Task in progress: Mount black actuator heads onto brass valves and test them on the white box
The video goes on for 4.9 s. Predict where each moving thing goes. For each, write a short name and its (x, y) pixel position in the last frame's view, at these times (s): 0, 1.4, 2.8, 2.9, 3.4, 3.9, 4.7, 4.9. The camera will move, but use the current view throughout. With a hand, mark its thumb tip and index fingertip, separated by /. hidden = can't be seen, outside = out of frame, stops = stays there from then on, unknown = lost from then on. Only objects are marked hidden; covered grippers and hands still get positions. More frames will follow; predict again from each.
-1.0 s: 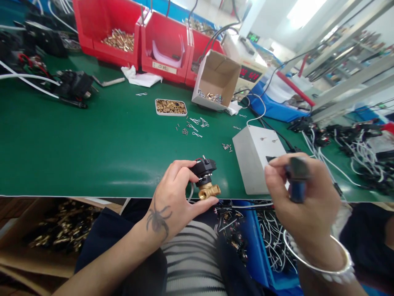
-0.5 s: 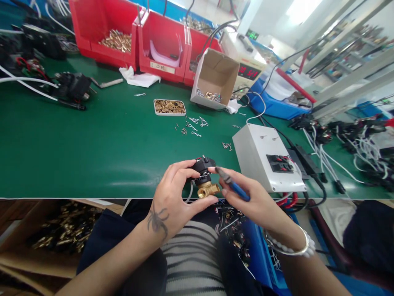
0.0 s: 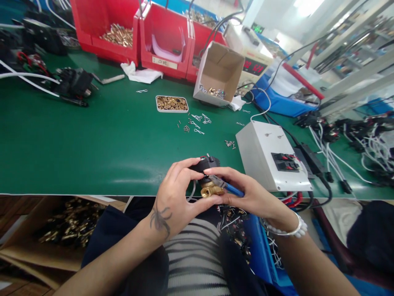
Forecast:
blue-handled cutting pliers: (225, 185) (231, 180) (235, 179) (299, 168) (229, 180) (307, 172) (223, 186) (221, 184)
right hand: (213, 199)/(201, 172) (247, 179)/(237, 175) (249, 176)/(240, 173) (258, 170)/(252, 166) (248, 179)/(237, 176) (259, 171)/(256, 168) (210, 198)/(203, 168) (207, 195)/(199, 169)

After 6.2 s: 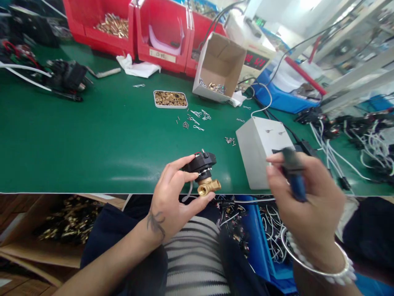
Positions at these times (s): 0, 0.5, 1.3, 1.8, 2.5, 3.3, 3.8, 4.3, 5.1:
brass valve with black actuator head: (204, 173) (205, 173) (204, 174) (204, 174) (203, 174) (203, 175) (202, 174) (202, 175) (208, 181)
blue-handled cutting pliers: (294, 172) (228, 179) (275, 171) (273, 169) (226, 177) (240, 175) (313, 167) (217, 184) (234, 161)
left hand: (208, 190)/(198, 179) (209, 191)/(199, 180) (209, 191)/(199, 180) (208, 191)/(199, 180) (208, 192)/(198, 180) (208, 191)/(198, 180) (208, 191)/(197, 181) (208, 192)/(197, 181) (210, 200)/(206, 194)
right hand: (261, 170)/(254, 163) (251, 178)/(239, 175) (263, 168)/(256, 164) (255, 169)/(248, 166) (249, 174)/(238, 172) (252, 173)/(242, 171) (259, 168)/(257, 165) (231, 183)/(223, 180) (210, 184)/(205, 158)

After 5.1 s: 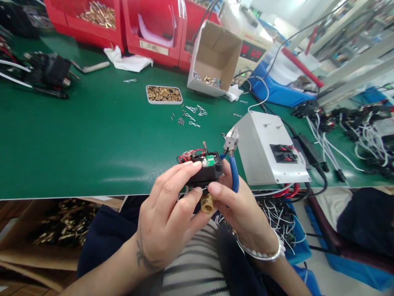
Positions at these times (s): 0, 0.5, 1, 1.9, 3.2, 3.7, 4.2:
brass valve with black actuator head: (205, 179) (202, 176) (199, 173) stops
blue-handled cutting pliers: (231, 158) (231, 154) (317, 177) (233, 172) (230, 176) (339, 162) (236, 176)
left hand: (207, 199)/(203, 193) (209, 197)/(199, 184) (204, 191)/(189, 170) (205, 192)/(190, 169) (206, 192)/(189, 168) stops
right hand: (206, 183)/(201, 155) (212, 176)/(205, 153) (257, 174)/(254, 157) (245, 171)/(230, 167) (244, 171)/(233, 164) (266, 165)/(273, 145) (249, 170)/(239, 158)

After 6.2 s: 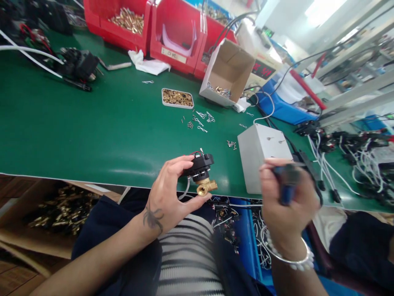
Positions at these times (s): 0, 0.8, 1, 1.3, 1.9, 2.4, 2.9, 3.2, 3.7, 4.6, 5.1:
brass valve with black actuator head: (201, 173) (201, 174) (201, 173) (202, 173) (202, 175) (201, 172) (202, 175) (203, 175) (204, 175) (201, 172) (226, 185)
blue-handled cutting pliers: hidden (226, 180) (290, 175) (282, 183) (245, 182) (224, 180) (230, 183) (226, 183) (274, 188) (239, 161) (239, 161)
left hand: (206, 192)/(195, 166) (206, 193)/(194, 166) (205, 192)/(194, 166) (206, 193)/(194, 166) (205, 192)/(196, 167) (205, 189)/(198, 175) (207, 191)/(200, 180) (207, 191)/(201, 181) (207, 192)/(200, 182) (200, 191)/(201, 170) (217, 207)/(231, 194)

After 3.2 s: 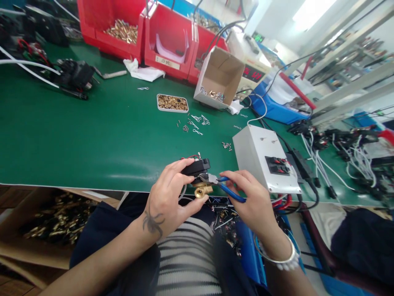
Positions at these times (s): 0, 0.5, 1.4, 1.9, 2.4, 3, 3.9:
brass valve with black actuator head: (199, 176) (199, 177) (196, 174) (219, 185) (221, 187) (227, 188) (222, 189)
blue-handled cutting pliers: (221, 183) (266, 186) (232, 161) stops
left hand: (204, 192)/(196, 182) (203, 193)/(195, 183) (196, 192)/(194, 172) (212, 207)/(223, 194) (213, 207)/(219, 191) (223, 209)/(226, 194) (218, 211)/(223, 206)
right hand: (236, 183)/(225, 176) (244, 181)/(237, 172) (207, 175)/(211, 149) (222, 190)/(208, 163) (235, 193)/(210, 161) (235, 187)/(213, 164) (226, 193)/(210, 163)

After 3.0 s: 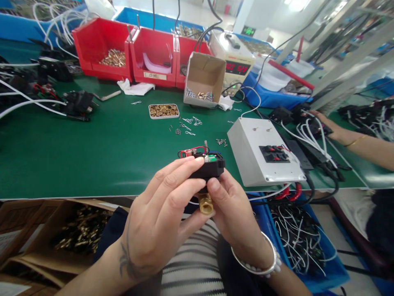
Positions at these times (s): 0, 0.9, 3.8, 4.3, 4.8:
brass valve with black actuator head: (206, 179) (200, 180) (197, 158) (197, 175) (193, 175)
left hand: (207, 200)/(203, 184) (201, 203)/(199, 195) (167, 146)/(189, 145) (177, 156)/(191, 154) (171, 150)/(189, 149)
right hand: (207, 176)/(194, 160) (200, 183)/(189, 159) unknown

